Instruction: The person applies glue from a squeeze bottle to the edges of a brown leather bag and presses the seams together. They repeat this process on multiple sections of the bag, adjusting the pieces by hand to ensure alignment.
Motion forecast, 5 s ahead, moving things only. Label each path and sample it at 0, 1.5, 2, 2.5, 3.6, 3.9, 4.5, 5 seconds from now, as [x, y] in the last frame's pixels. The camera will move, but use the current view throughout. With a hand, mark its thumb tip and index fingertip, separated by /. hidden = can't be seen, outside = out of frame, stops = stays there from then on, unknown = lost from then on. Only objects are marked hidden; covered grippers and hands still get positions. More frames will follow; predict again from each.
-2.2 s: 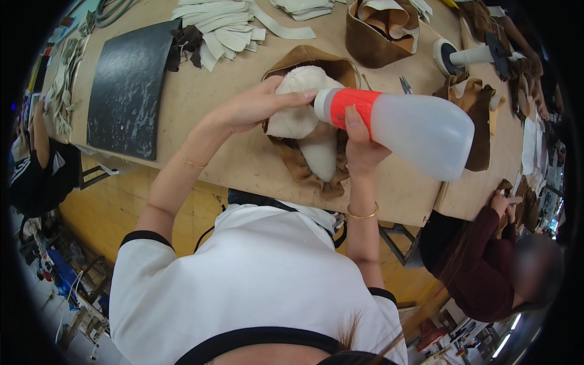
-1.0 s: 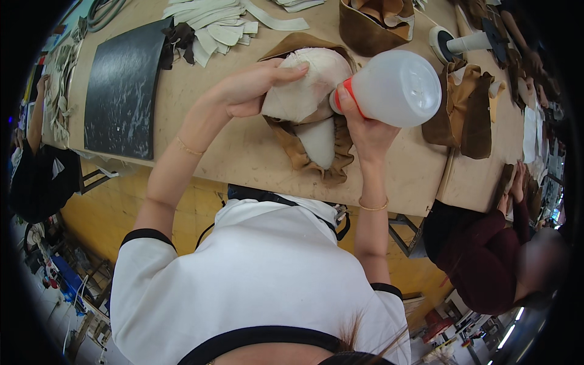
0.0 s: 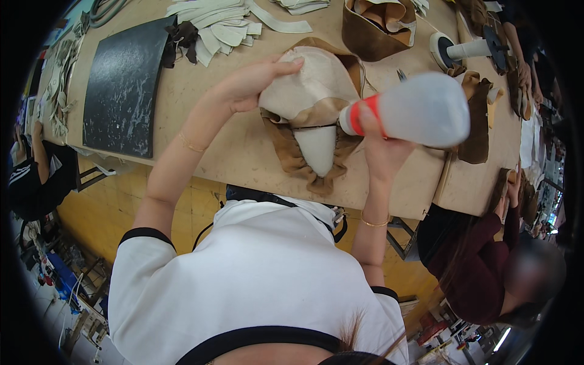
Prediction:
translucent glue squeeze bottle with red label: [409, 112] [410, 139] [422, 118] [411, 113] [417, 121] [423, 133] [419, 127] [423, 123]
left hand: [303, 63]/[309, 61] [353, 96]/[343, 89] [356, 98]/[345, 91] [359, 98]/[347, 91] [355, 97]/[344, 92] stops
right hand: [364, 103]/[387, 96] [415, 132]/[410, 126] [391, 98]/[403, 103] [386, 99]/[395, 102] [385, 101]/[404, 106] [400, 106]/[412, 110] [403, 107]/[408, 108] [394, 100]/[414, 106]

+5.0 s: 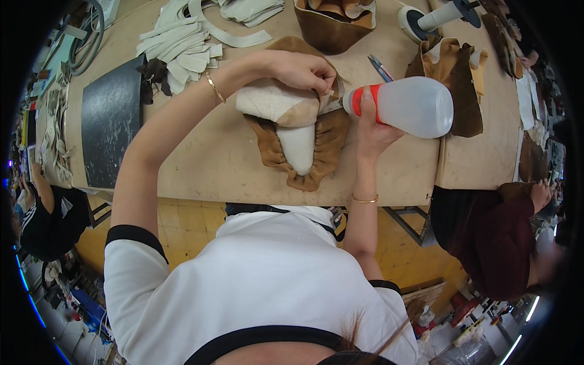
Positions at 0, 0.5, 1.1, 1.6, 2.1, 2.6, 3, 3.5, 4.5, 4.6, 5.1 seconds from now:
translucent glue squeeze bottle with red label: [401, 106] [410, 119] [373, 129] [347, 142] [336, 107] [340, 115] [317, 109] [336, 103] [339, 118] [342, 118] [347, 112]
brown leather piece with cream lining: [297, 116] [298, 115] [290, 110] [293, 104] [289, 92] [276, 97] [278, 96] [284, 91] stops
left hand: [326, 93]/[315, 91] [329, 95]/[321, 92] [245, 113]/[236, 90] [261, 109]/[256, 102] [269, 104]/[261, 101] [262, 115]/[259, 115] [265, 115]/[263, 114] [269, 108]/[266, 108] [269, 108]/[273, 108] [269, 107]/[274, 106] [270, 102]/[271, 102]
right hand: [366, 89]/[390, 90] [371, 91]/[394, 94] [347, 124]/[356, 116] [286, 137]/[308, 123] [284, 110]/[313, 93] [286, 113]/[309, 100] [275, 119]/[294, 105] [296, 99]/[316, 93] [285, 118]/[316, 97] [285, 121]/[315, 101] [295, 116]/[321, 100]

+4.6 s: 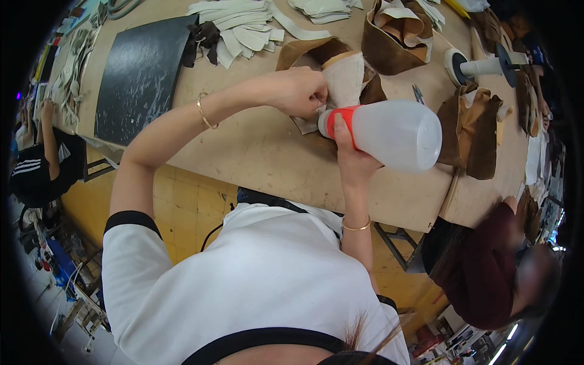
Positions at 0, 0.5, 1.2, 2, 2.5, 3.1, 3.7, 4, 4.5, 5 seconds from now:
translucent glue squeeze bottle with red label: [385, 131] [391, 127] [388, 143] [421, 139] [422, 146] [407, 133] [389, 126] [385, 123] [412, 130] [421, 132]
brown leather piece with cream lining: [338, 94] [336, 91] [336, 90] [321, 113] [317, 113] [315, 113] [307, 111] [307, 111] [311, 111] [312, 110]
left hand: [315, 101]/[318, 102] [317, 97]/[316, 97] [318, 96]/[313, 99] [308, 108]/[311, 82] [319, 104]/[309, 92] [317, 90]/[309, 108] [315, 82]/[327, 94] [301, 96]/[302, 90] [330, 93]/[320, 84] [290, 80]/[290, 83]
right hand: [333, 119]/[365, 109] [343, 117]/[369, 110] [333, 120]/[361, 111] [420, 130]/[417, 123] [391, 130]/[414, 121] [364, 118]/[393, 108] [329, 110]/[351, 98] [327, 105]/[351, 94] [388, 118]/[408, 108] [393, 118]/[416, 108]

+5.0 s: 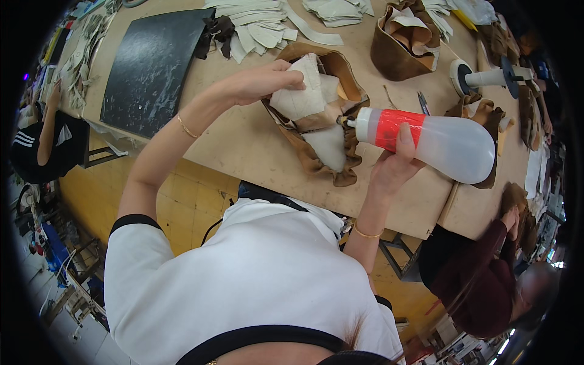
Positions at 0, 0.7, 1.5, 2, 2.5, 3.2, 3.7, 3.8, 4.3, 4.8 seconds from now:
translucent glue squeeze bottle with red label: [425, 140] [419, 138] [374, 122] [379, 121] [380, 120] [373, 124] [373, 126] [375, 124] [374, 128] [391, 134]
brown leather piece with cream lining: [319, 113] [321, 113] [318, 97] [319, 101] [321, 98] [319, 96] [319, 96] [319, 96] [318, 96] [312, 103]
left hand: [300, 82]/[300, 86] [300, 102]/[295, 100] [314, 87]/[317, 104] [311, 97]/[315, 102] [305, 99]/[307, 110] [306, 94]/[308, 107] stops
right hand: [399, 124]/[421, 117] [379, 121]/[402, 113] [322, 113]/[346, 100] [336, 115]/[358, 106] [336, 108]/[358, 101] [323, 111]/[344, 102] [322, 113]/[346, 105] [325, 111]/[350, 103] [323, 111]/[344, 102] [338, 114]/[360, 106]

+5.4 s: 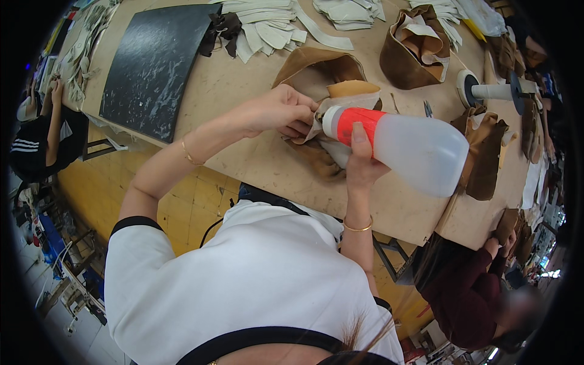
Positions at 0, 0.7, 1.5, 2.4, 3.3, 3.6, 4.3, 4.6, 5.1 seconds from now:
translucent glue squeeze bottle with red label: [400, 146] [412, 153] [424, 155] [422, 156] [432, 164] [443, 174] [433, 170] [444, 169] [435, 172]
brown leather piece with cream lining: [321, 109] [326, 113] [326, 113] [327, 111] [332, 114] stops
left hand: [313, 116]/[327, 119] [312, 129]/[327, 115] [307, 136]/[327, 110] [339, 126]/[345, 108] [338, 138]/[357, 106] [332, 141]/[360, 103] [337, 134]/[362, 100] [335, 132]/[361, 105] [335, 136]/[363, 98]
right hand: [350, 124]/[374, 114] [364, 125]/[384, 117] [378, 123]/[403, 117] [373, 125]/[407, 121] [383, 133]/[427, 129] [397, 140]/[440, 137] [400, 146]/[435, 138] [399, 138]/[432, 132] [385, 140]/[432, 127]

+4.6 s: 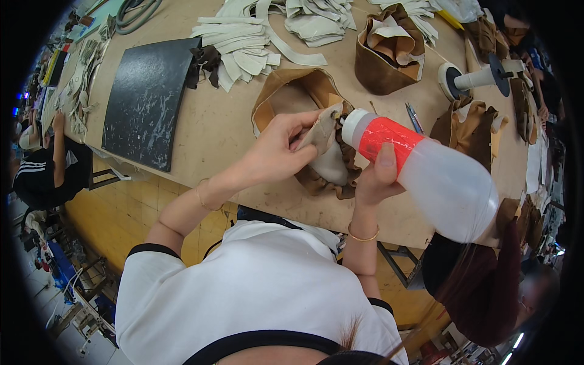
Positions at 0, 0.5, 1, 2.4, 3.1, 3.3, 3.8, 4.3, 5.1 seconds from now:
translucent glue squeeze bottle with red label: [423, 168] [411, 173] [422, 161] [403, 143] [402, 153] [404, 148] [404, 142] [399, 146] [414, 167]
left hand: [312, 148]/[335, 118] [312, 151]/[336, 111] [307, 154]/[333, 114] [313, 147]/[326, 116] [304, 160]/[323, 129] [303, 163]/[322, 128] [292, 160]/[316, 116] [291, 162]/[316, 118] [317, 116]/[341, 84]
right hand: [371, 145]/[408, 133] [354, 150]/[404, 128] [371, 139]/[409, 130] [368, 123]/[389, 115] [356, 136]/[376, 118] [360, 128]/[384, 115] [363, 120]/[384, 112] [358, 121]/[376, 113] [378, 137]/[399, 135]

